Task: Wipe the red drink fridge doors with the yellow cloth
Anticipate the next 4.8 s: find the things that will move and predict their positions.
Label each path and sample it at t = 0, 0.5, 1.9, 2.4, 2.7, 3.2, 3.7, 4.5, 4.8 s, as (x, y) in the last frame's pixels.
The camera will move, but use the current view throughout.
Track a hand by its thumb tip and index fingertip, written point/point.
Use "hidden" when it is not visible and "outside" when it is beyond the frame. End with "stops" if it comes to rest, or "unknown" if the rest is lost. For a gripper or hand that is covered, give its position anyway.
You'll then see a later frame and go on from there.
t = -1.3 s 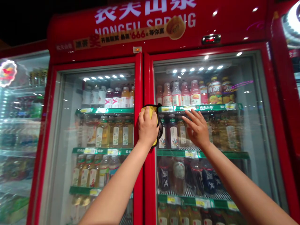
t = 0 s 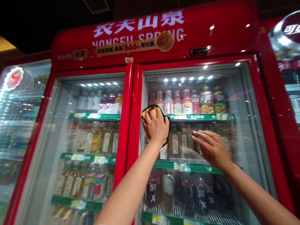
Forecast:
yellow cloth with black trim: (153, 117) (164, 111) (200, 103) (220, 107) (219, 103) (233, 108) (239, 120) (214, 107) (204, 98)
left hand: (165, 118)/(158, 109) (175, 112)/(170, 104) (214, 107)/(214, 99) (235, 113)/(240, 104) (234, 109)/(234, 101) (251, 119)/(254, 114) (257, 130)/(260, 128) (228, 110)/(229, 102) (215, 102)/(216, 93)
right hand: (200, 144)/(191, 138) (204, 147)/(196, 143) (241, 166)/(229, 161) (255, 168)/(243, 164) (268, 170)/(256, 166) (273, 171)/(261, 167) (283, 176)/(269, 172) (262, 117)/(248, 111) (249, 117)/(235, 111)

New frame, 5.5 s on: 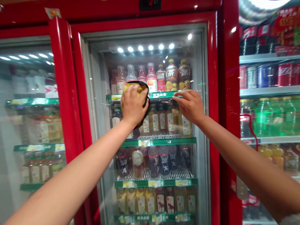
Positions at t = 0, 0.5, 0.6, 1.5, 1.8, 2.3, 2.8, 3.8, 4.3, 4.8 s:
yellow cloth with black trim: (135, 95) (127, 97) (131, 95) (103, 103) (97, 104) (98, 94) (111, 85) (133, 75) (151, 71) (161, 68)
left hand: (147, 99)/(148, 88) (138, 102)/(141, 93) (140, 100)/(144, 93) (117, 106)/(112, 93) (112, 106)/(105, 94) (110, 95)/(111, 85) (122, 89)/(127, 81) (145, 79)/(150, 70) (165, 73)/(167, 62) (176, 72)/(179, 59)
right hand: (177, 101)/(169, 99) (164, 103)/(158, 104) (160, 103)/(155, 104) (134, 109)/(128, 109) (129, 111)/(123, 112) (136, 108)/(130, 107) (149, 108)/(141, 105) (183, 93)/(171, 87) (196, 93)/(184, 87) (202, 92)/(192, 90)

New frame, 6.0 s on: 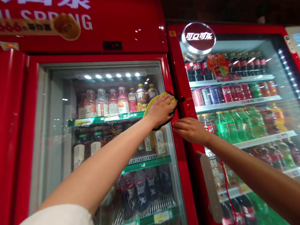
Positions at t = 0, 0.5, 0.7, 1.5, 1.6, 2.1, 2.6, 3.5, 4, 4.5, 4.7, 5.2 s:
yellow cloth with black trim: (161, 106) (141, 91) (132, 93) (76, 104) (69, 105) (48, 118) (62, 148) (127, 107) (91, 117) (38, 140) (42, 122) (38, 134)
left hand: (173, 113)/(177, 104) (153, 93)/(153, 83) (144, 93)/(142, 83) (90, 107)/(88, 94) (84, 108)/(81, 95) (65, 118)/(56, 106) (79, 142)/(74, 127) (71, 136)/(75, 120) (42, 152)/(45, 136) (6, 170)/(9, 150) (2, 175)/(5, 154) outside
right hand: (177, 130)/(172, 131) (176, 121)/(169, 119) (169, 122)/(158, 116) (124, 132)/(109, 125) (118, 134)/(102, 126) (94, 139)/(76, 132) (74, 141)/(55, 132) (127, 104)/(123, 94) (82, 117)/(77, 103) (32, 135)/(11, 130) (34, 119)/(20, 110) (33, 132)/(10, 124)

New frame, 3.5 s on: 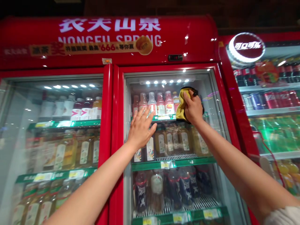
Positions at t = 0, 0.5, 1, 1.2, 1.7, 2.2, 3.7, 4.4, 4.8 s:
yellow cloth with black trim: (186, 104) (160, 111) (129, 125) (128, 112) (128, 121) (130, 172) outside outside hidden
red-framed glass fridge door: (52, 159) (52, 159) (52, 159) (52, 159) (52, 159) (52, 159) (28, 199) outside outside
left hand: (155, 124)/(156, 112) (133, 134)/(134, 123) (115, 144)/(116, 130) (113, 147)/(115, 132) (108, 153)/(110, 139) (102, 171)/(106, 154) (118, 187)/(115, 192) outside outside
right hand: (187, 102)/(183, 93) (153, 111)/(151, 99) (125, 121)/(114, 117) (124, 110)/(115, 102) (124, 119)/(112, 112) (125, 177)/(113, 169) outside/(131, 219) outside outside

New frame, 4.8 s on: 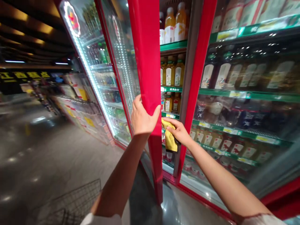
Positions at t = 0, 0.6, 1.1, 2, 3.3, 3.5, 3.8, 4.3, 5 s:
yellow cloth with black trim: (170, 137) (166, 140) (164, 142) (175, 131) (137, 130) (117, 76) (91, 18) outside outside
red-framed glass fridge door: (134, 100) (138, 104) (137, 102) (125, 88) (79, 71) (82, 75) (89, 82) (79, 73) (88, 71)
left hand: (158, 106)/(142, 95) (157, 103)/(135, 85) (150, 106)/(128, 85) (172, 99)/(172, 84) (91, 26)/outside (80, 32)/outside (96, 52)/outside (135, 58)/(117, 5) (147, 58)/(140, 17)
right hand: (165, 128)/(162, 121) (160, 132)/(157, 124) (158, 134)/(154, 125) (175, 122)/(178, 113) (128, 125)/(120, 120) (117, 59)/(111, 42) outside outside outside

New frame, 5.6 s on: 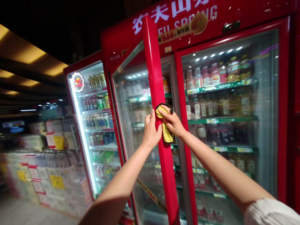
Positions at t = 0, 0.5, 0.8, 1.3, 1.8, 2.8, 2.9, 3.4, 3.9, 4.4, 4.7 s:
yellow cloth with black trim: (165, 125) (173, 167) (172, 169) (174, 176) (175, 181) (169, 171) (167, 156) (159, 103) (155, 108) (148, 89) (156, 117)
red-framed glass fridge door: (143, 134) (146, 130) (145, 130) (145, 129) (146, 130) (142, 131) (143, 130) (139, 139) (137, 141) (135, 141) (137, 135)
left hand: (159, 126)/(154, 108) (161, 141)/(162, 122) (161, 142)/(160, 124) (166, 157)/(165, 139) (167, 159)/(166, 140) (159, 163)/(159, 145) (158, 163)/(159, 146) (158, 165)/(155, 148) (154, 168)/(153, 151) (151, 169)/(149, 153) (152, 166)/(153, 149)
right hand: (164, 120)/(156, 111) (173, 163)/(167, 152) (173, 163)/(167, 152) (176, 172)/(173, 160) (175, 177)/(172, 164) (170, 167)/(164, 155) (168, 151)/(162, 139) (159, 96)/(150, 81) (155, 104)/(144, 88) (144, 80)/(136, 65) (154, 113)/(145, 100)

